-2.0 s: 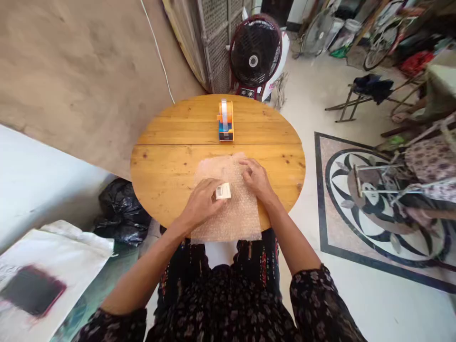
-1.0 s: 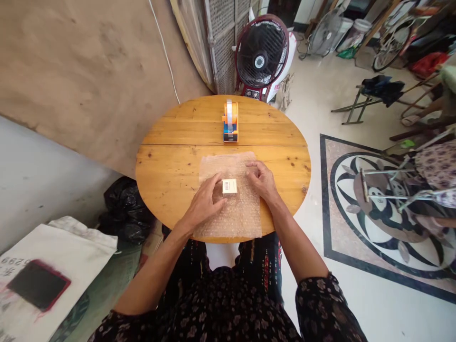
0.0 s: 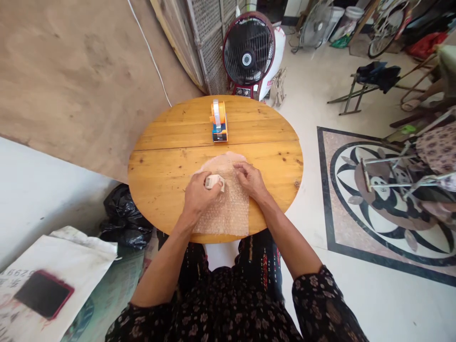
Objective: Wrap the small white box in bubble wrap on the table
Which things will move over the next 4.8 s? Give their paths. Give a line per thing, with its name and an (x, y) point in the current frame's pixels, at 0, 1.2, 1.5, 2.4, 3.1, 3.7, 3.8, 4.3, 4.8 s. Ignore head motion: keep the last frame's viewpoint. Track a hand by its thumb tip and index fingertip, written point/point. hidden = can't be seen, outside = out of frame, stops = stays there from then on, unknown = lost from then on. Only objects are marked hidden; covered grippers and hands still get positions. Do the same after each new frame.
small white box: (214, 182) (218, 183) (222, 184) (219, 184) (218, 191) stops
bubble wrap sheet: (222, 196) (221, 196) (222, 197) (215, 203) (218, 199) (216, 207) (216, 207) (214, 191) (217, 189)
left hand: (220, 183)/(215, 174) (217, 193)/(216, 176) (219, 193)/(220, 178) (212, 198)/(218, 181) (212, 200)/(221, 183) (214, 199)/(214, 194) (214, 198)/(215, 192) (203, 203)/(212, 186) (210, 185)/(212, 185)
right hand: (239, 173)/(233, 166) (239, 173)/(233, 167) (238, 173)/(232, 167) (226, 219)/(215, 213) (233, 184)/(225, 177) (230, 247)/(222, 210) (230, 244)/(223, 216) (233, 196)/(229, 200) (233, 186)/(230, 183)

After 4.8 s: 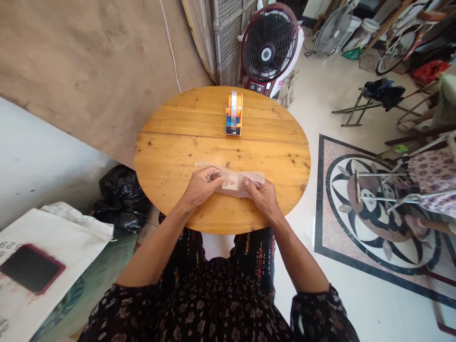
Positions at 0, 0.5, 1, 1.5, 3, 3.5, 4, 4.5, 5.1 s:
left hand: (225, 177)/(225, 178) (226, 178)/(224, 179) (225, 179)/(225, 179) (225, 181)/(224, 180) (202, 186)/(202, 185) (201, 187)/(194, 194) (215, 188)/(203, 190) (223, 189)/(219, 185) (225, 188)/(224, 187)
right hand: (246, 181)/(242, 178) (246, 187)/(242, 180) (249, 179)/(238, 180) (241, 190)/(238, 186) (234, 194)/(224, 188) (233, 194)/(226, 189) stops

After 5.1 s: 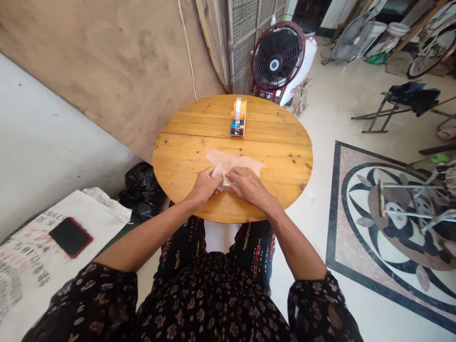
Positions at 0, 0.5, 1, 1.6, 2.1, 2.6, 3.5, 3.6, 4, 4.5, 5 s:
small white box: (226, 180) (225, 180) (225, 180) (225, 180) (229, 181) (233, 182) (236, 181) (237, 181) (236, 181) hidden hidden
bubble wrap sheet: (230, 170) (226, 173) (226, 174) (227, 172) (229, 172) (238, 180) (240, 181) stops
left hand: (223, 179)/(223, 179) (218, 179)/(216, 182) (218, 179)/(215, 182) (223, 176)/(222, 177) (227, 185)/(230, 176) (227, 183)/(231, 180) (238, 184)/(231, 178) stops
right hand: (232, 185)/(226, 180) (230, 186)/(227, 183) (230, 186)/(227, 182) (231, 185)/(227, 182) (232, 183)/(227, 170) (253, 195)/(249, 185) (250, 192)/(256, 184) (252, 192)/(256, 187) (251, 191)/(256, 184) (249, 193)/(253, 191) (250, 191)/(252, 198)

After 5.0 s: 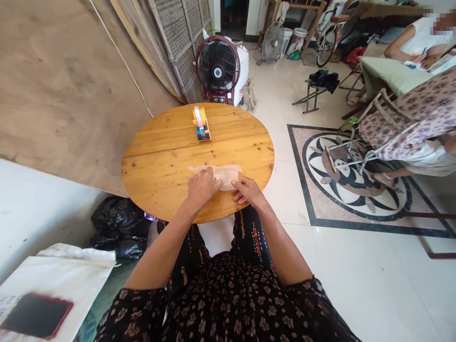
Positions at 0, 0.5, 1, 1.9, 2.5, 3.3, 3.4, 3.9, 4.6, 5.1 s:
bubble wrap sheet: (221, 177) (220, 174) (220, 174) (216, 175) (213, 175) (211, 173) (209, 169) (214, 166) (219, 168) (222, 165)
left hand: (218, 180)/(211, 176) (219, 180)/(212, 176) (220, 181)/(212, 175) (208, 185)/(214, 184) (204, 186)/(211, 181) (210, 179)/(210, 178) (210, 179)/(210, 178) (211, 179)/(211, 178) (212, 184)/(213, 184) (215, 181)/(216, 183)
right hand: (230, 182)/(235, 188) (230, 179)/(229, 178) (227, 177)/(228, 175) (218, 181)/(215, 173) (214, 181)/(208, 172) (222, 174)/(212, 166) (218, 169)/(209, 159) (211, 148)/(210, 152) (214, 152)/(211, 155) (222, 151)/(217, 149)

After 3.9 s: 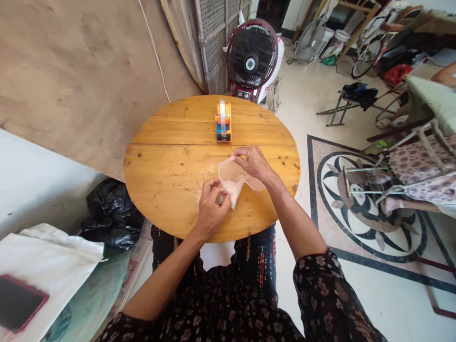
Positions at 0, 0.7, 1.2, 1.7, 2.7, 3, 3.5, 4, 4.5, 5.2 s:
bubble wrap sheet: (234, 180) (238, 182) (242, 180) (244, 183) (238, 185) (239, 183) (237, 185) (236, 188) (234, 189) (232, 190)
left hand: (227, 195)/(228, 194) (228, 202)/(230, 203) (232, 198)/(233, 202) (231, 199)/(233, 202) (232, 199)/(235, 201) (231, 200)/(235, 201) (231, 200)/(234, 201) (231, 199)/(233, 199) (230, 198)/(231, 199) (232, 197)/(236, 196)
right hand: (234, 157)/(231, 161) (234, 161)/(230, 163) (245, 162)/(239, 158) (259, 182)/(250, 172) (239, 173)/(233, 162) (251, 173)/(255, 162) (240, 171)/(245, 169) (238, 180)/(248, 181) (239, 179)/(250, 182) (235, 186)/(244, 189)

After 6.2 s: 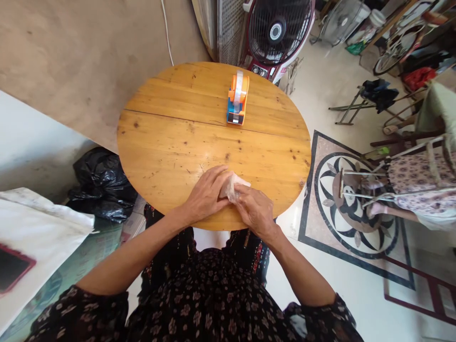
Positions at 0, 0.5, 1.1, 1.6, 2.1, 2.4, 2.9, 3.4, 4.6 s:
bubble wrap sheet: (232, 188) (238, 185) (229, 173) (229, 176) (227, 177) (228, 181) (227, 179) stops
left hand: (230, 196)/(234, 173) (242, 195)/(243, 167) (230, 181)/(223, 170) (223, 187)/(226, 172) (227, 187)/(220, 152) (230, 183)/(220, 154) (227, 178)/(221, 153) (228, 174)/(217, 151) (229, 177)/(221, 153)
right hand: (238, 201)/(235, 204) (244, 191)/(247, 193) (232, 189)/(229, 164) (230, 191)/(228, 166) (229, 190)/(226, 169) (232, 188)/(226, 173) (231, 181)/(233, 158) (230, 176)/(233, 157) (231, 157)/(230, 160)

